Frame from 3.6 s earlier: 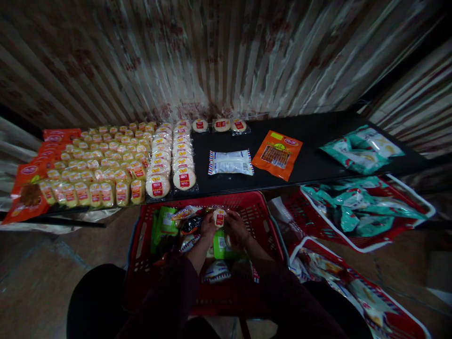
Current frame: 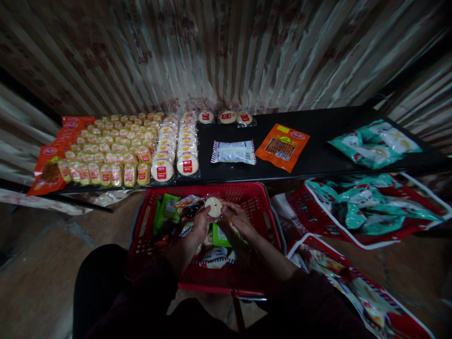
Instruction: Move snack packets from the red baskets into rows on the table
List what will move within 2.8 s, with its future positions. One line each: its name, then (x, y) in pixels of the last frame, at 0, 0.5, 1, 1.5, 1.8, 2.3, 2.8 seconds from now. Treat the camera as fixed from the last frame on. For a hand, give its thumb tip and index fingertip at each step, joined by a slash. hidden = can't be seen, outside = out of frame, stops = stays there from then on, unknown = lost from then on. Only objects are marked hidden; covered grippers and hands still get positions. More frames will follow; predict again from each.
round wrapped cake with red label: (213, 207) (222, 205) (220, 206) (221, 205) (224, 209) (220, 161) (215, 126)
left hand: (212, 207)/(212, 206) (216, 209)/(218, 204) (215, 215)/(213, 203) (213, 212)/(215, 201) (214, 214)/(220, 202) (209, 169)/(215, 155) (212, 135)/(212, 124)
right hand: (221, 208)/(220, 205) (219, 209)/(217, 208) (220, 210)/(218, 206) (225, 212)/(226, 201) (233, 212)/(233, 206) (227, 165)/(230, 157) (220, 130)/(224, 122)

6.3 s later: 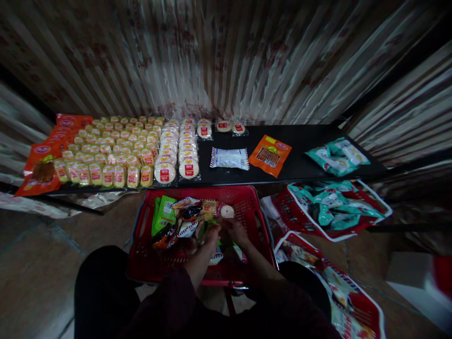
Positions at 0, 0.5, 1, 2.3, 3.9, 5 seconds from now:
round wrapped cake with red label: hidden (223, 229) (216, 224) (214, 219) (219, 220) (218, 198)
right hand: (227, 226)/(222, 222) (226, 229)/(227, 223) (220, 224)/(223, 223) (219, 219)/(217, 210) (222, 219)/(218, 215) (226, 204)/(226, 197)

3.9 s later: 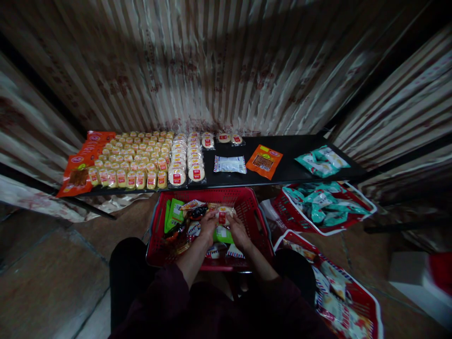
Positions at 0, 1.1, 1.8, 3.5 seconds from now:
round wrapped cake with red label: (223, 216) (222, 197) (217, 175) (217, 152)
left hand: (220, 219)/(219, 212) (213, 200)/(212, 196) (206, 180)/(209, 175) (211, 157)/(214, 153)
right hand: (226, 214)/(222, 212) (228, 200)/(228, 196) (223, 178)/(222, 176) unknown

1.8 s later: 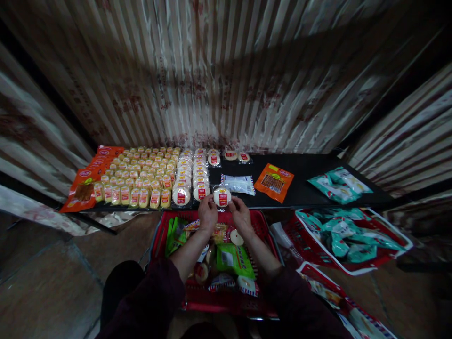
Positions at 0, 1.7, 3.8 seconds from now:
round wrapped cake with red label: (222, 197) (224, 171) (217, 161)
left hand: (211, 202)/(215, 196) (217, 177)/(220, 173) (220, 168)/(223, 167)

